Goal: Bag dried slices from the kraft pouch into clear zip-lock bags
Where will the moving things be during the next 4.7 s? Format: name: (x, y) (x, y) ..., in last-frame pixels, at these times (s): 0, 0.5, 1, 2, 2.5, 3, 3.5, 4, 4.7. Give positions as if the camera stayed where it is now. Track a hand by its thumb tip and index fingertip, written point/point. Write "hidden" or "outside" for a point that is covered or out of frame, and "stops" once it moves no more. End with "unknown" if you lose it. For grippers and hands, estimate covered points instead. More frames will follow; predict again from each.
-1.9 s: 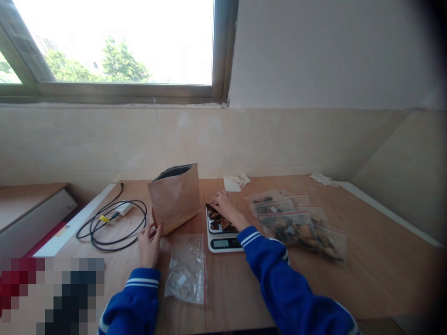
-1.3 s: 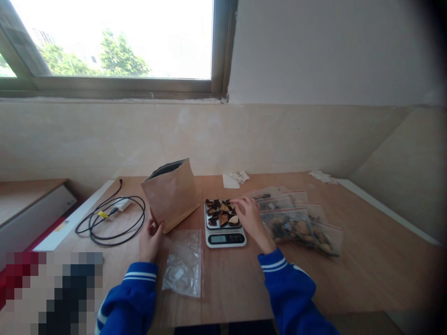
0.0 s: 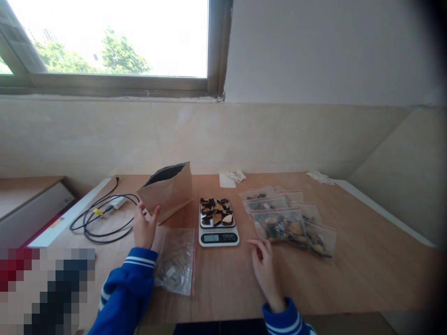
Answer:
kraft paper pouch with red label: (168, 193) (174, 199) (187, 223) (167, 196) (174, 197) stops
clear zip-lock bag: (176, 261) (176, 261) (176, 261) (176, 261) (176, 261) (176, 261) (176, 261) (177, 260) (188, 250)
left hand: (159, 207)/(149, 201) (180, 249)/(187, 241) (189, 243)/(184, 229) (141, 205)/(146, 204) (161, 218)/(153, 209) (174, 246)/(176, 236) (190, 264)/(192, 247) stops
right hand: (254, 248)/(247, 244) (254, 249)/(246, 245) (253, 249)/(245, 245) (203, 189)/(205, 184) (199, 199)/(202, 199) unknown

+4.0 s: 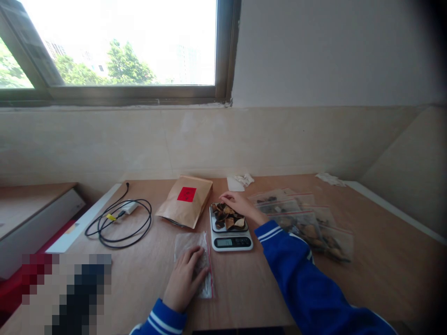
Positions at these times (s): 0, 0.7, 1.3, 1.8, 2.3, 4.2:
clear zip-lock bag: (195, 264) (208, 252) (206, 233) (200, 233) (201, 231) (210, 239)
left hand: (206, 267)/(206, 251) (209, 266)/(211, 250) (191, 225)/(186, 214) (186, 230)/(181, 220) (186, 230)/(182, 224) (201, 236)/(195, 228)
right hand: (222, 199)/(220, 201) (214, 258)/(209, 260) (253, 252)/(247, 245) (241, 230)/(244, 218) (238, 228)/(240, 216) (210, 231)/(206, 222)

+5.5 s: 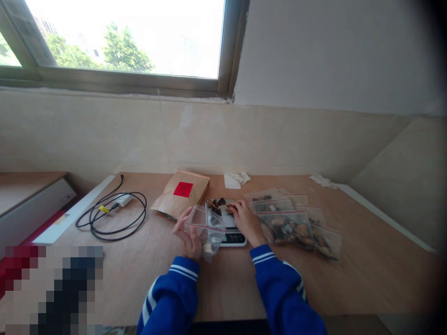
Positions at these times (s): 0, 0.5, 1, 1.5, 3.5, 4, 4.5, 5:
clear zip-lock bag: (206, 233) (206, 234) (200, 230) (200, 230) (198, 230) (202, 232) (205, 234) (215, 237)
bunch of dried slices: (229, 208) (205, 215) (205, 243) (204, 244) (202, 244) (206, 244) (208, 245) (219, 243)
left hand: (193, 229)/(187, 221) (193, 230)/(187, 221) (184, 226)/(180, 220) (185, 226)/(181, 220) (183, 224)/(179, 219) (187, 225)/(183, 220) (190, 231)/(185, 225) (195, 237)/(184, 224)
right hand: (233, 208)/(227, 206) (205, 215)/(199, 209) (214, 195)/(206, 194) (210, 209)/(209, 203) (220, 210)/(217, 204) (220, 205)/(216, 202) (224, 217)/(220, 211) (233, 233)/(227, 228)

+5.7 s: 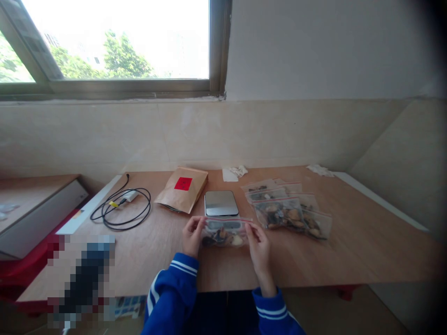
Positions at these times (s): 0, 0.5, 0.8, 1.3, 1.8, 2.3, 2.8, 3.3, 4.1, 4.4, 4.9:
clear zip-lock bag: (225, 233) (229, 234) (229, 236) (226, 234) (228, 233) (227, 236) (229, 242) (227, 243) (228, 244) stops
bunch of dried slices: (224, 237) (228, 239) (228, 239) (226, 237) (228, 236) (227, 241) (229, 247) (227, 248) (228, 249) stops
left hand: (204, 220)/(207, 221) (206, 221)/(207, 220) (206, 222)/(206, 220) (210, 223)/(208, 222) (211, 223)/(209, 224) (217, 229)/(217, 226) (215, 231)/(214, 228) (216, 232)/(215, 230) (219, 234)/(217, 232) (219, 235)/(217, 233) (221, 239)/(221, 237)
right hand: (248, 227)/(245, 225) (255, 228)/(250, 226) (254, 227)/(250, 226) (249, 225)/(247, 224) (250, 221)/(247, 221) (244, 227)/(241, 223) (246, 231)/(243, 227) (241, 233)/(238, 228) (240, 234)/(239, 231) (238, 237)/(235, 231) (235, 237)/(233, 234)

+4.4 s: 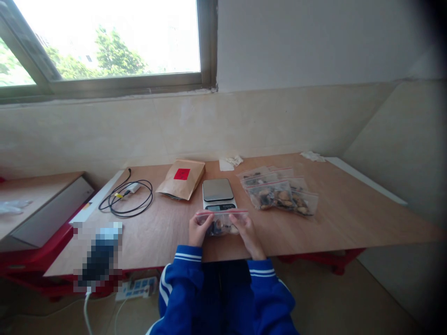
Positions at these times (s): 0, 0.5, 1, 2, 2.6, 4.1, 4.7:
clear zip-lock bag: (221, 223) (220, 224) (218, 226) (216, 223) (222, 223) (272, 212) (272, 213)
bunch of dried slices: (221, 227) (220, 228) (218, 229) (216, 226) (222, 227) (269, 220) (269, 219)
left hand: (213, 215)/(212, 214) (216, 218)/(216, 217) (218, 220)/(219, 218) (206, 212)/(214, 217) (196, 210)/(216, 215) (168, 198)/(165, 185) (170, 159)/(169, 159)
right hand: (231, 215)/(228, 212) (228, 215)/(227, 214) (222, 219)/(221, 219) (227, 213)/(220, 216) (245, 208)/(237, 216) (273, 208)/(272, 198) (272, 208)/(271, 198)

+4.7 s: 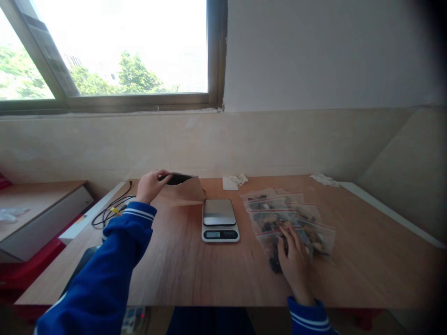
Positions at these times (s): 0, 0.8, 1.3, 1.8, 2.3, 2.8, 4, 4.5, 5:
clear zip-lock bag: (281, 248) (281, 248) (281, 248) (281, 250) (217, 249) (208, 243) (213, 259) (218, 252) (208, 252)
bunch of dried slices: (277, 256) (277, 256) (277, 256) (278, 258) (218, 253) (210, 245) hidden (216, 249) (207, 254)
left hand: (171, 176)/(171, 176) (175, 187)/(179, 182) (208, 252)/(211, 249) (198, 247)/(201, 247) (214, 245)/(216, 254) (209, 247)/(213, 248) (213, 251)/(212, 264) (195, 245)/(195, 261) (198, 244)/(213, 237)
right hand: (281, 241)/(281, 228) (281, 241)/(280, 228) (280, 242)/(292, 234) (278, 243)/(282, 245) (224, 248)/(221, 249) (210, 254)/(209, 250) (215, 255)/(220, 269) (242, 241)/(245, 258) (227, 247)/(227, 261)

